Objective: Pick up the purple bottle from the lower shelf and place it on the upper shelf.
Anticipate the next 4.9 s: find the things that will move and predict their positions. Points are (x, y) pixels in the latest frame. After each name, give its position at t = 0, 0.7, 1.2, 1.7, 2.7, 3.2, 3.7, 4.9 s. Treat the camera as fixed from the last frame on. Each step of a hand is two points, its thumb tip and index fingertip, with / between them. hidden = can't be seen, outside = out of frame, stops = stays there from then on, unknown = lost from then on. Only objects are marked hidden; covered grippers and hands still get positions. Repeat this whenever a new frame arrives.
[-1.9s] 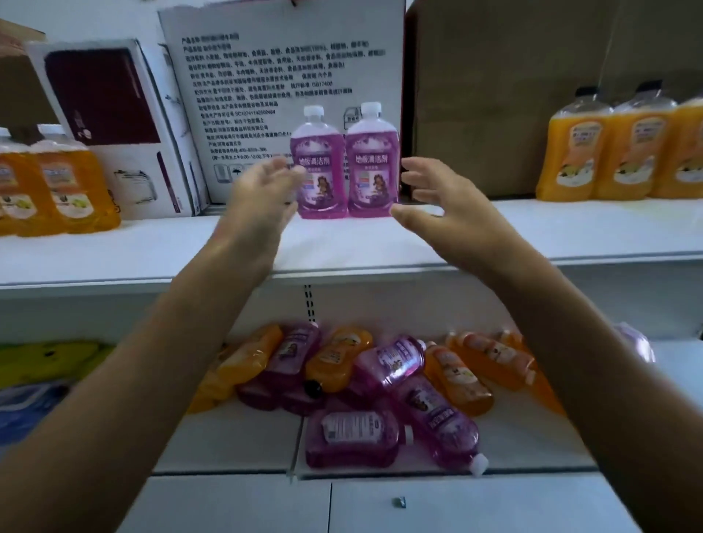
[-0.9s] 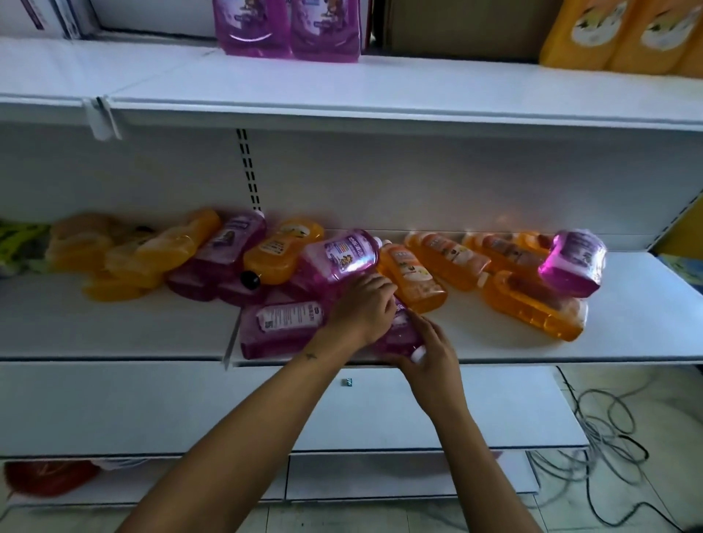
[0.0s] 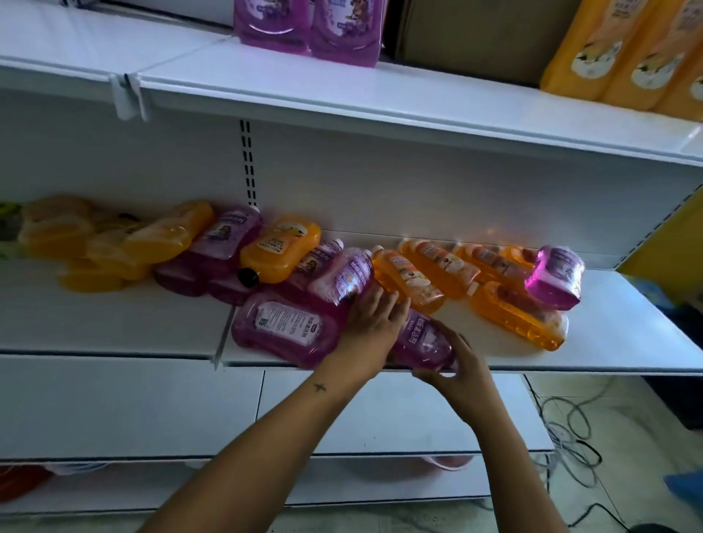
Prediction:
purple floor cleaner bottle: (417, 339) (468, 312) (236, 250) outside outside (405, 73) outside outside
left hand: (378, 345)/(404, 291) (463, 351)/(416, 281) (246, 326)/(219, 258) outside outside (392, 265)/(327, 31) (583, 134)/outside (491, 87)/(431, 115)
right hand: (410, 372)/(431, 321) (454, 331)/(499, 284) (254, 246)/(283, 184) outside outside (449, 109)/outside (590, 37)/outside (450, 18)/outside

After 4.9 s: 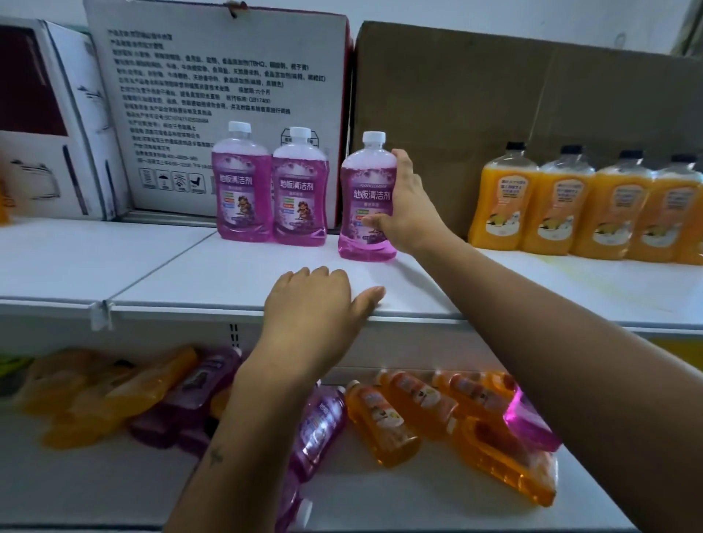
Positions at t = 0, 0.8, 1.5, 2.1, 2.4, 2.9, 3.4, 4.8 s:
purple floor cleaner bottle: (288, 500) (288, 500) (288, 500) (258, 487) (251, 495) (226, 498) (178, 454) (362, 470)
left hand: (379, 279)/(340, 298) (245, 408)/(261, 391) (213, 526)/(219, 445) (252, 519)/(252, 438) (240, 524)/(248, 450) (213, 522)/(215, 466) (157, 467)/(190, 441) (345, 504)/(350, 425)
right hand: (365, 218)/(388, 151) (431, 224)/(446, 184) outside/(282, 467) outside/(263, 465) outside/(260, 481) (194, 523)/(244, 461) (142, 456)/(179, 380) (365, 451)/(419, 403)

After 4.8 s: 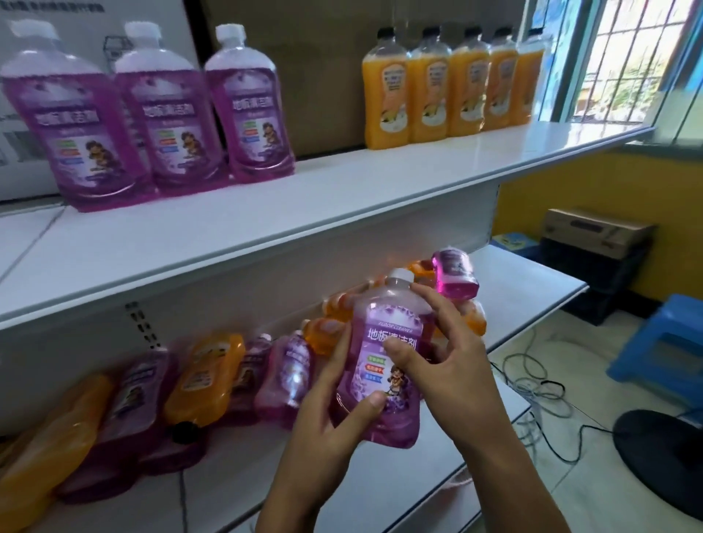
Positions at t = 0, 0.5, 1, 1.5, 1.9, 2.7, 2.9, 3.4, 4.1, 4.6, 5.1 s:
purple floor cleaner bottle: (384, 363) (588, 204) (459, 88) (355, 105) (318, 108) stops
purple floor cleaner bottle: (455, 274) (455, 274) (455, 274) (455, 274) (455, 274) (455, 274) (455, 274) (458, 271) (477, 257) (450, 311) (214, 465)
left hand: (386, 394)/(362, 330) (608, 250)/(532, 158) (474, 155)/(412, 30) (384, 163)/(344, 173) (383, 162)/(343, 161) (468, 260)/(457, 230) (488, 273)/(467, 255) (481, 281)/(439, 257) (504, 274)/(470, 256) (486, 331)/(451, 297) (283, 496)/(169, 491)
right hand: (388, 342)/(411, 284) (618, 203)/(657, 93) (452, 127)/outside (357, 125)/(336, 28) (325, 124)/(296, 46) (606, 174)/(582, 155) (534, 252)/(528, 233) (465, 270)/(472, 249) (483, 257)/(489, 223) (462, 304)/(462, 254) (260, 443)/(224, 375)

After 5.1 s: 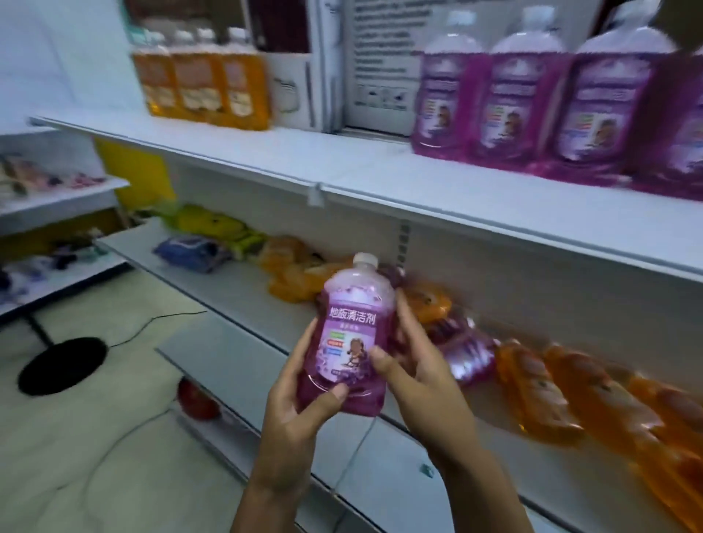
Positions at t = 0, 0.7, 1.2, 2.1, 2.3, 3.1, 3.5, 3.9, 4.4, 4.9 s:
purple floor cleaner bottle: (349, 339) (166, 216) (244, 185) (652, 107) outside outside outside outside outside outside
left hand: (354, 384)/(323, 322) (174, 266)/(153, 217) (241, 269)/(241, 179) (642, 223)/(697, 47) (678, 248)/(701, 102) outside outside outside outside outside
right hand: (373, 350)/(387, 293) (180, 245)/(201, 182) (245, 197)/(320, 115) (620, 140)/outside (658, 156)/outside outside outside outside outside outside

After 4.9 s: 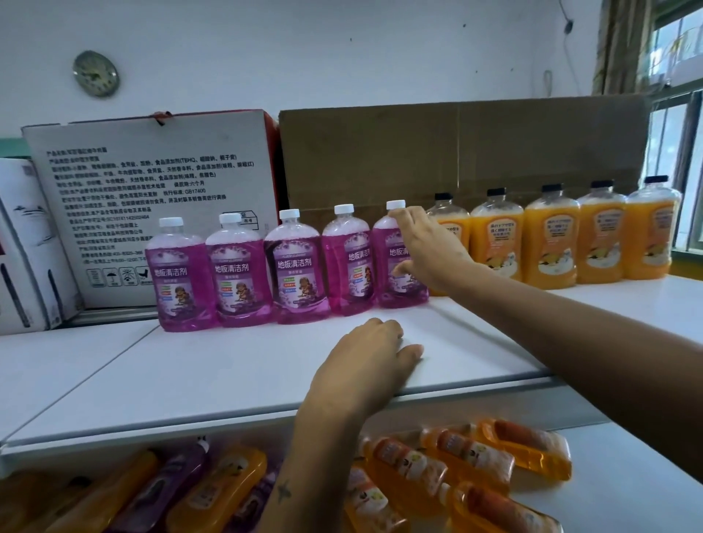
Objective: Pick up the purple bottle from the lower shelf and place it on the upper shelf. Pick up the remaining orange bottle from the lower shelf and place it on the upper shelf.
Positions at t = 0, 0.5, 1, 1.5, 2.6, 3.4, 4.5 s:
purple floor cleaner bottle: (349, 263) (349, 263) (350, 264) (335, 267) (329, 265) stops
orange floor cleaner bottle with white cap: (505, 512) (505, 512) (505, 512) (505, 512) (505, 512) (494, 529) outside
left hand: (418, 341)/(404, 337) (419, 340)/(405, 331) (422, 341)/(408, 330) (411, 336)/(404, 334) (355, 461)/(374, 429) outside/(444, 480) outside
right hand: (392, 272)/(393, 211) (355, 257)/(350, 187) (333, 262)/(331, 218) (316, 260)/(320, 220) (569, 406)/(530, 379) outside/(514, 500) outside

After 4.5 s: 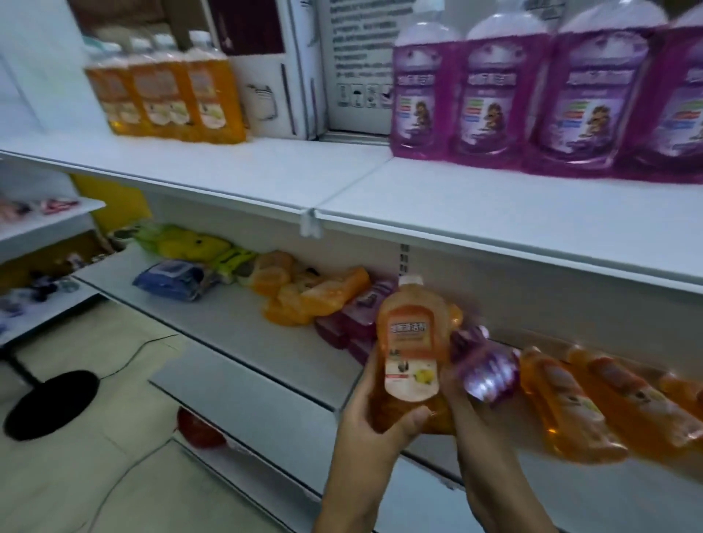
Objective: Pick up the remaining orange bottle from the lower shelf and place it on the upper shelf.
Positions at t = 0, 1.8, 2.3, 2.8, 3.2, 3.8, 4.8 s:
orange floor cleaner bottle with white cap: (414, 357) outside outside outside (100, 103) (225, 97) (183, 107)
left hand: (442, 416)/(399, 348) outside/(4, 197) unknown
right hand: (441, 369)/(430, 351) outside unknown

